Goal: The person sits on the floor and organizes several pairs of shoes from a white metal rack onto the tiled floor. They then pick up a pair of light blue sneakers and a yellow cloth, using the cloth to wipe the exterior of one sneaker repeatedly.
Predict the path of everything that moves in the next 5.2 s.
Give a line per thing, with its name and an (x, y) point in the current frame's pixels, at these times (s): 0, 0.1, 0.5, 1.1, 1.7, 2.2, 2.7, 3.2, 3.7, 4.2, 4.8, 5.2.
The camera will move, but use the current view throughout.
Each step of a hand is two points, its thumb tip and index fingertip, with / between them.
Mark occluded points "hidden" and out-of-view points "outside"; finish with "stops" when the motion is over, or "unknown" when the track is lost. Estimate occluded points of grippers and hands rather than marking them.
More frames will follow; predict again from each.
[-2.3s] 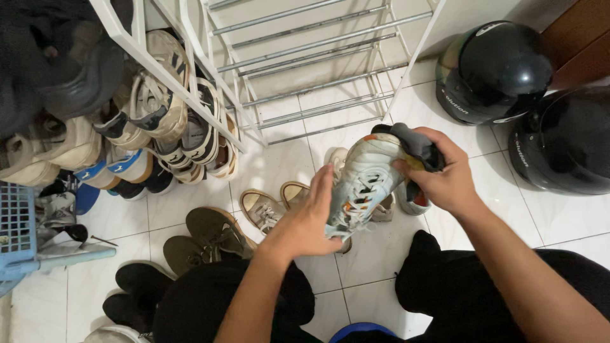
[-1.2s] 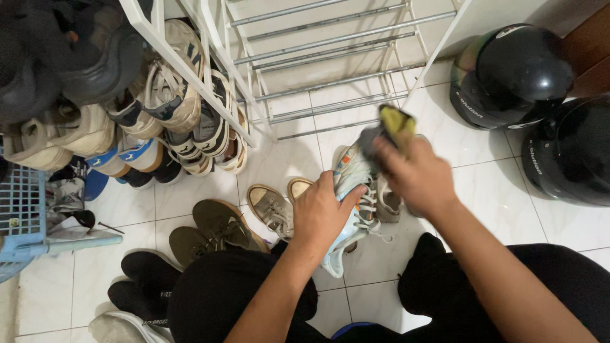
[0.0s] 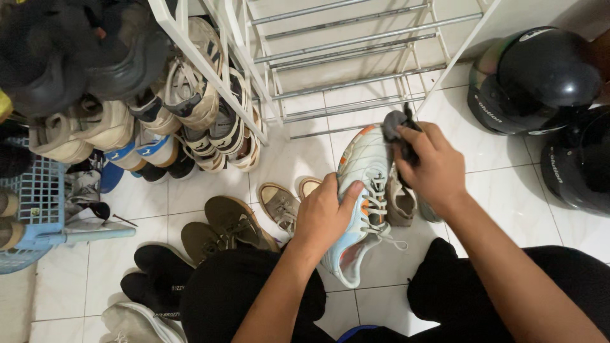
light blue sneaker with orange accents: (360, 205) (358, 204) (347, 189) (317, 199) (312, 205) (346, 189) (359, 198) (353, 192) (318, 201) (317, 199) (317, 190) (309, 185)
yellow and grey cloth: (401, 134) (384, 143) (389, 137) (372, 157) (364, 158) (381, 128) (407, 114) (397, 124) (370, 152) (371, 152) (395, 149) (370, 177)
left hand: (359, 184)/(338, 185) (359, 182)/(336, 188) (359, 184)/(334, 181) (335, 184)/(328, 172) (337, 191)/(325, 170) (349, 172)/(325, 170) (355, 178)/(337, 185) (354, 173)/(333, 178) (345, 186)/(330, 164) (343, 185)/(331, 165) (349, 184)/(333, 168) (339, 184)/(343, 167)
right hand: (396, 157)/(399, 130) (385, 174)/(383, 142) (384, 163)/(385, 137) (363, 189)/(357, 160) (354, 194)/(343, 167) (374, 155)/(380, 123) (399, 140)/(404, 118) (390, 158)/(389, 142) (366, 195)/(352, 170) (368, 193)/(352, 165) (391, 157)/(391, 139) (371, 200)/(367, 168)

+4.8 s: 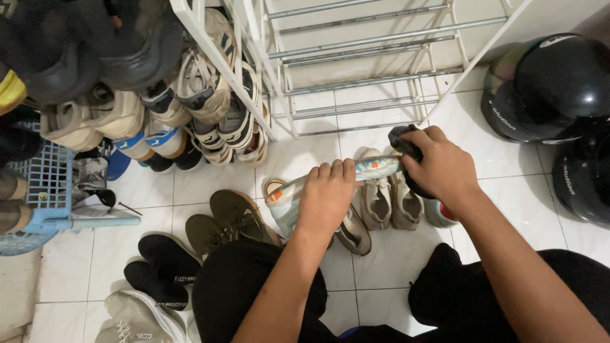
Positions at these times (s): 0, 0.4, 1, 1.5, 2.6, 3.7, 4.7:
light blue sneaker with orange accents: (326, 189) (318, 183) (322, 152) (328, 172) (336, 156) (332, 155) (349, 168)
yellow and grey cloth: (408, 151) (380, 178) (382, 197) (394, 194) (378, 175) (367, 183) (369, 167)
left hand: (359, 183)/(343, 167) (349, 183)/(354, 167) (320, 144)/(297, 133) (334, 163)/(322, 148) (306, 101)/(322, 113) (306, 104)/(311, 104) (339, 129)/(344, 140)
right hand: (403, 159)/(404, 141) (380, 201)/(377, 169) (366, 195)/(377, 173) (383, 205)/(384, 182) (397, 218)/(360, 194) (377, 212)/(354, 204) (372, 197)/(350, 187)

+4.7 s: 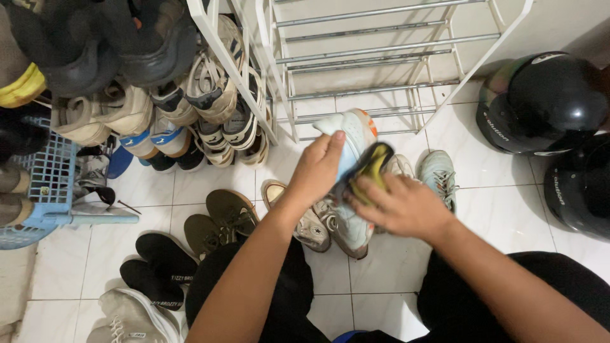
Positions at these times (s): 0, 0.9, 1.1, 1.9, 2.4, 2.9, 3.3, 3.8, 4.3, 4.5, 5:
light blue sneaker with orange accents: (349, 173) (359, 194) (348, 178) (349, 177) (353, 180) (355, 190) (357, 189) (350, 187) (350, 185) (341, 172) (359, 192)
yellow and grey cloth: (368, 172) (379, 154) (364, 182) (365, 191) (376, 168) (386, 162) (388, 157) (383, 175) (396, 149) (371, 193) (383, 170)
left hand: (339, 134)/(344, 146) (353, 142)/(348, 159) (345, 135)/(336, 158) (339, 131)/(334, 154) (339, 131)/(346, 137) (356, 140)/(356, 149) (350, 139)/(353, 148) (353, 140)/(350, 152) (356, 145)/(351, 157) (322, 122)/(324, 143) (353, 141)/(352, 155)
right hand: (371, 202)/(349, 192) (385, 188)/(359, 169) (369, 215)/(349, 205) (375, 223)/(349, 214) (385, 201)/(357, 191) (388, 183)/(372, 177) (397, 199)/(372, 171) (385, 189)/(367, 182) (393, 180)/(386, 143) (380, 217)/(361, 193) (392, 193)/(370, 168)

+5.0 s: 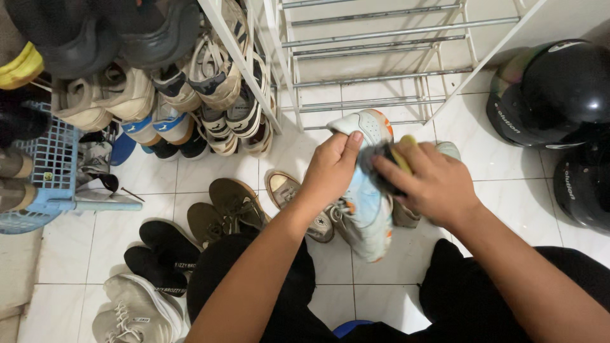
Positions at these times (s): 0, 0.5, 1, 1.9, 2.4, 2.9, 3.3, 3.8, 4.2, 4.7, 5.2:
light blue sneaker with orange accents: (364, 186) (360, 166) (352, 171) (344, 170) (350, 183) (343, 167) (338, 179) (338, 178) (346, 167) (346, 167) (349, 148)
yellow and grey cloth: (389, 164) (382, 168) (377, 171) (391, 159) (404, 138) (372, 184) (381, 148) (377, 144) (368, 159) (375, 142) (376, 153)
left hand: (359, 133)/(357, 147) (350, 128)/(347, 147) (341, 129)/(344, 141) (329, 126)/(329, 146) (351, 143)/(352, 149) (317, 118)/(333, 145) (351, 131)/(348, 153) (333, 124)/(340, 148) (337, 129)/(348, 155) (340, 122)/(348, 148) (338, 128)/(353, 138)
right hand: (398, 187)/(375, 162) (384, 193)/(366, 180) (380, 190)/(359, 182) (398, 182)/(375, 175) (396, 160)/(397, 131) (374, 202)/(354, 192) (384, 179)/(372, 143) (382, 174)/(362, 152) (365, 195)/(356, 189) (376, 180)/(359, 153) (366, 193)/(356, 162)

